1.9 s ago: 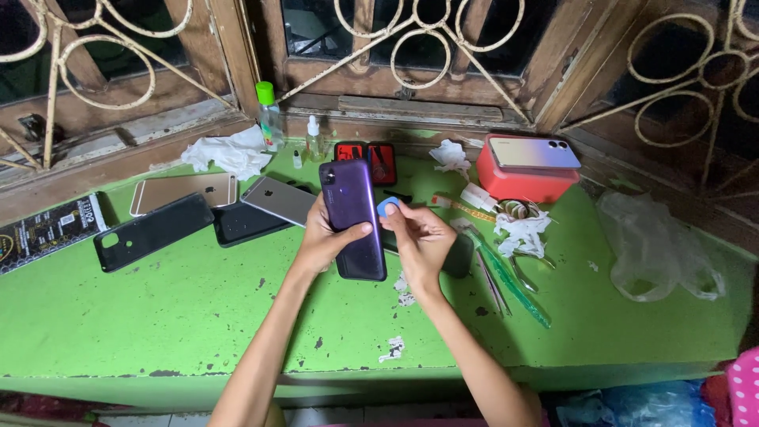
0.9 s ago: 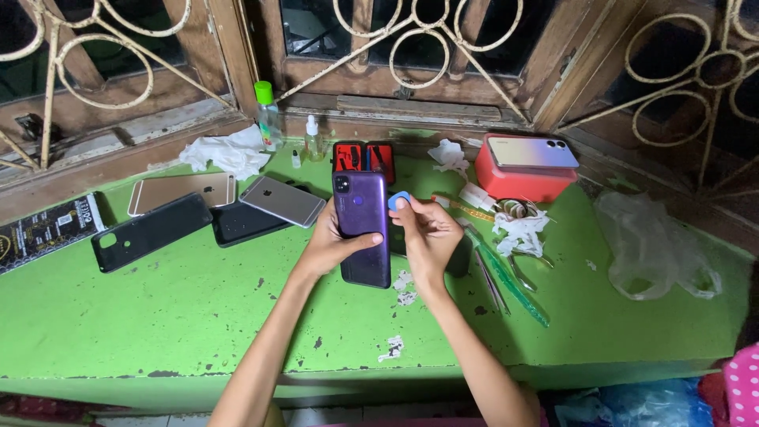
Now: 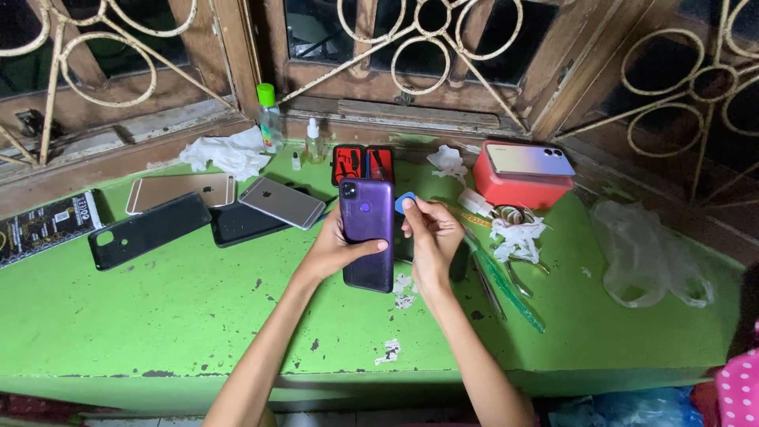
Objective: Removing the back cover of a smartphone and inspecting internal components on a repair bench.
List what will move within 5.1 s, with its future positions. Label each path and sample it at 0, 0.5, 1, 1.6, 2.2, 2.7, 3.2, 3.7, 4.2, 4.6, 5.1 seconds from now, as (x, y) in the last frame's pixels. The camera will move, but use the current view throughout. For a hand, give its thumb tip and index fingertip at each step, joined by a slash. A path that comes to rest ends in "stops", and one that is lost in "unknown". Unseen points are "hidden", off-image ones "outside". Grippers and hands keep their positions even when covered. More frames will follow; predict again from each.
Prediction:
smartphone body: (368, 235) (369, 237) (370, 240) (370, 241) (373, 245) (375, 249) (380, 256) (380, 263) stops
purple phone back cover: (368, 235) (369, 237) (370, 240) (370, 241) (373, 245) (375, 249) (380, 256) (380, 263) stops
blue pry pick: (406, 202) (409, 199) (409, 199) (413, 199) (421, 194) (419, 200) (420, 209) (410, 205) (408, 209) (398, 200) (400, 203)
left hand: (388, 247)/(371, 206) (386, 253)/(373, 207) (389, 255)/(378, 210) (387, 259)/(379, 213) (392, 265)/(386, 212) (389, 273)/(389, 221) (391, 283)/(398, 232) (393, 286)/(401, 233) (393, 291)/(404, 240) stops
right hand: (404, 201)/(410, 199) (406, 199)/(413, 196) (411, 198)/(414, 195) (416, 197)/(420, 194) (421, 191)/(426, 187) (415, 198)/(421, 195) (419, 208)/(420, 201) (407, 206)/(413, 196) (405, 207)/(409, 200) (394, 198)/(400, 191) (398, 204)/(402, 197)

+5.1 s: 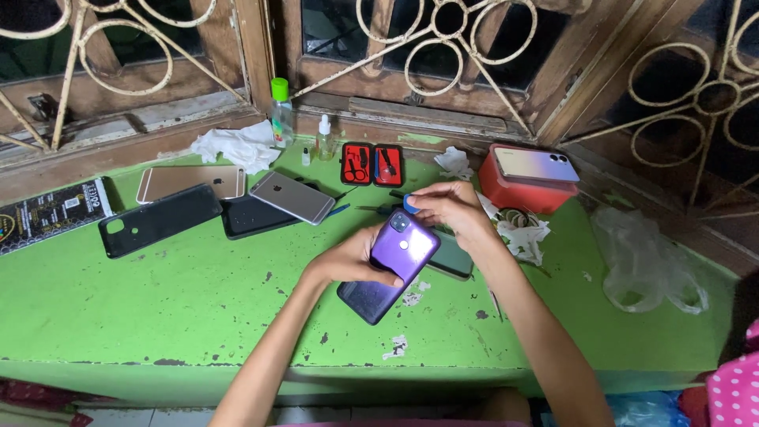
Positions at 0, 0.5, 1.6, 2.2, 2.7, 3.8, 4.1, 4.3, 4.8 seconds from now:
smartphone body: (389, 266) (386, 269) (364, 226) (367, 226) (362, 221) (356, 218) stops
purple phone back cover: (389, 266) (386, 269) (364, 226) (367, 222) (362, 219) (356, 217) stops
blue pry pick: (410, 203) (404, 202) hidden hidden hidden (352, 269) stops
left hand: (399, 291)/(412, 244) (394, 299)/(412, 250) (383, 236)/(368, 195) (391, 227)/(369, 197) (376, 224)/(355, 200) (373, 217)/(346, 195) (371, 216)/(344, 197) (370, 217)/(346, 197) (315, 259)/(301, 238)
right hand: (407, 203)/(410, 197) (402, 202)/(404, 193) (372, 281)/(366, 277) (360, 228)/(375, 197) (338, 203)/(378, 168) (328, 204)/(366, 164) (324, 202)/(364, 165) (318, 202)/(359, 157) (320, 200)/(336, 173)

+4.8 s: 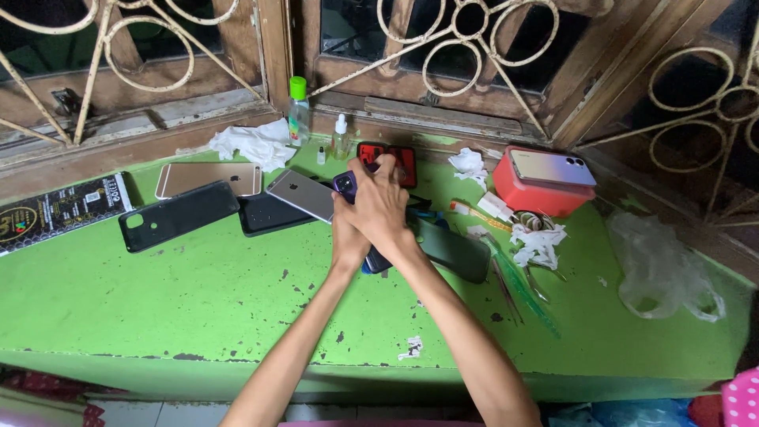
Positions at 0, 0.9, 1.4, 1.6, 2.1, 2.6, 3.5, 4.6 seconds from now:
left hand: (330, 259)/(316, 237) (381, 221)/(371, 200) (381, 221)/(375, 202) (376, 225)/(375, 202) (390, 240)/(383, 207) (350, 214)/(380, 203) (337, 206)/(368, 194) (332, 200)/(367, 178)
right hand: (337, 200)/(353, 173) (335, 202)/(348, 175) (333, 196)/(345, 169) (329, 200)/(342, 176) (327, 215)/(336, 192) (328, 204)/(336, 185) (323, 194)/(330, 174) (377, 254)/(384, 205)

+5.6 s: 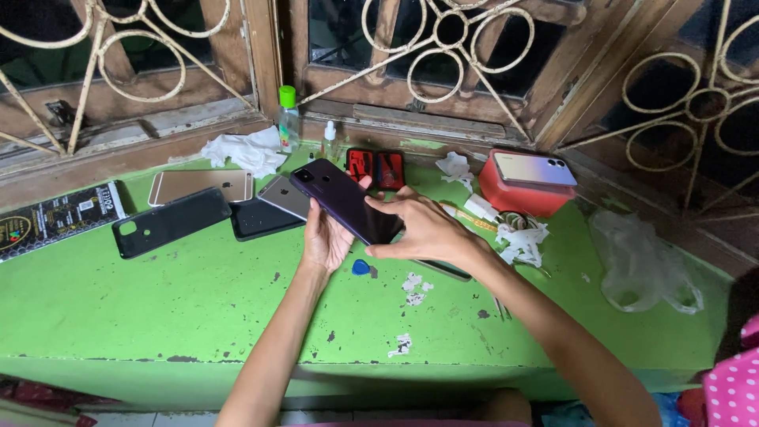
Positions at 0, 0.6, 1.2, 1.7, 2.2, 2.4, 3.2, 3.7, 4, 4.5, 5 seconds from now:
left hand: (314, 192)/(353, 172) (316, 193)/(357, 178) (314, 192)/(352, 181) (308, 190)/(349, 184) (316, 191)/(363, 191) (320, 193)/(365, 197) (320, 196)/(366, 201) (324, 198)/(367, 201) stops
right hand: (372, 253)/(369, 202) (380, 255)/(373, 209) (370, 249)/(372, 208) (369, 266)/(367, 221) (383, 256)/(365, 229) stops

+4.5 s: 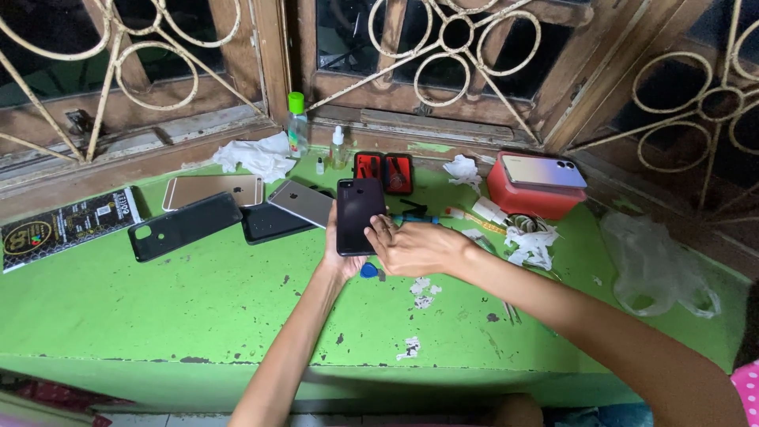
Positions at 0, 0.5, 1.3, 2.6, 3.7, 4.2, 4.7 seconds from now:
smartphone body: (361, 216) (360, 216) (354, 215) (357, 216) (374, 222) stops
purple phone back cover: (361, 216) (357, 215) (355, 212) (406, 169) (451, 246) (444, 237) (454, 248)
left hand: (336, 201)/(376, 206) (336, 201)/(375, 207) (329, 200)/(369, 207) (330, 199)/(371, 198) (376, 218)/(365, 207) (375, 227)/(364, 216) (373, 219)/(362, 207)
right hand: (383, 256)/(371, 234) (382, 256)/(370, 233) (383, 248)/(371, 225) (436, 196)/(429, 190) (436, 219)/(436, 207) (417, 225)/(413, 217) (405, 220)/(402, 210)

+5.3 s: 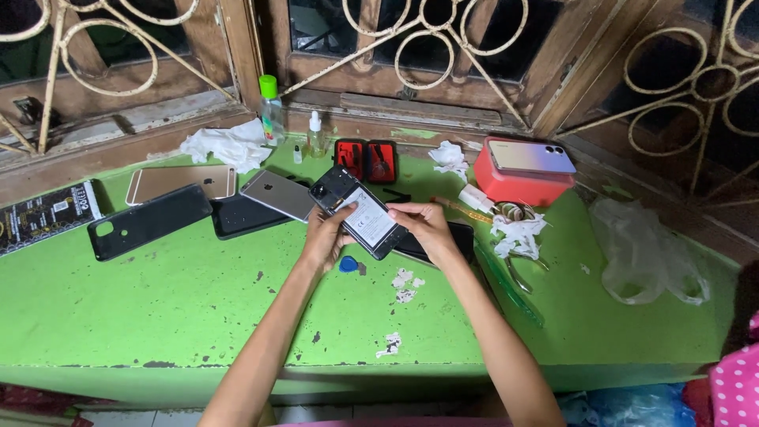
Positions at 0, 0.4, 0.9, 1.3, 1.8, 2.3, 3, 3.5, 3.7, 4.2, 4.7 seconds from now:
smartphone body: (359, 212) (361, 216) (360, 210) (344, 210) (341, 209) (331, 210) (324, 213) (332, 215) (336, 218) (344, 223) (375, 235)
left hand: (357, 206)/(349, 199) (364, 213)/(355, 204) (359, 207)/(352, 199) (337, 199)/(330, 195) (333, 196)/(325, 195) (323, 198)/(321, 195) (315, 203)/(317, 203) (323, 204)/(323, 204) (327, 207)/(329, 207) (342, 209)/(339, 204) (374, 226)/(366, 215)
right hand: (386, 216)/(386, 206) (392, 212)/(391, 203) (392, 209)/(389, 195) (439, 190)/(437, 184) (507, 273)/(507, 267) (459, 234)/(455, 229) (417, 210)/(409, 201) (422, 208)/(414, 197) (433, 200)/(423, 181) (422, 186)/(427, 167) (420, 177)/(410, 167)

